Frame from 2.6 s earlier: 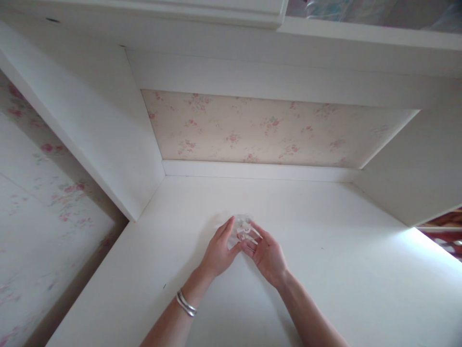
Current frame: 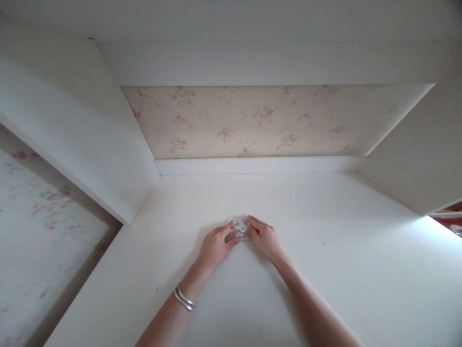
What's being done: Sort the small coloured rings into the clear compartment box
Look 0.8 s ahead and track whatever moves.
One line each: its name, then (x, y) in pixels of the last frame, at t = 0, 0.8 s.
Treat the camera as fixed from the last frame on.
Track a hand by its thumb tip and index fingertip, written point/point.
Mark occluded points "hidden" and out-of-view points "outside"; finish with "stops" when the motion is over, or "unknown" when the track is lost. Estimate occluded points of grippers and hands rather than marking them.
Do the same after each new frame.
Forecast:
clear plastic lid: (241, 226) (259, 224)
clear compartment box with coloured rings: (241, 228) (260, 225)
left hand: (239, 239)/(239, 230) (229, 224)/(233, 217)
right hand: (252, 226)/(244, 218) (257, 229)/(259, 212)

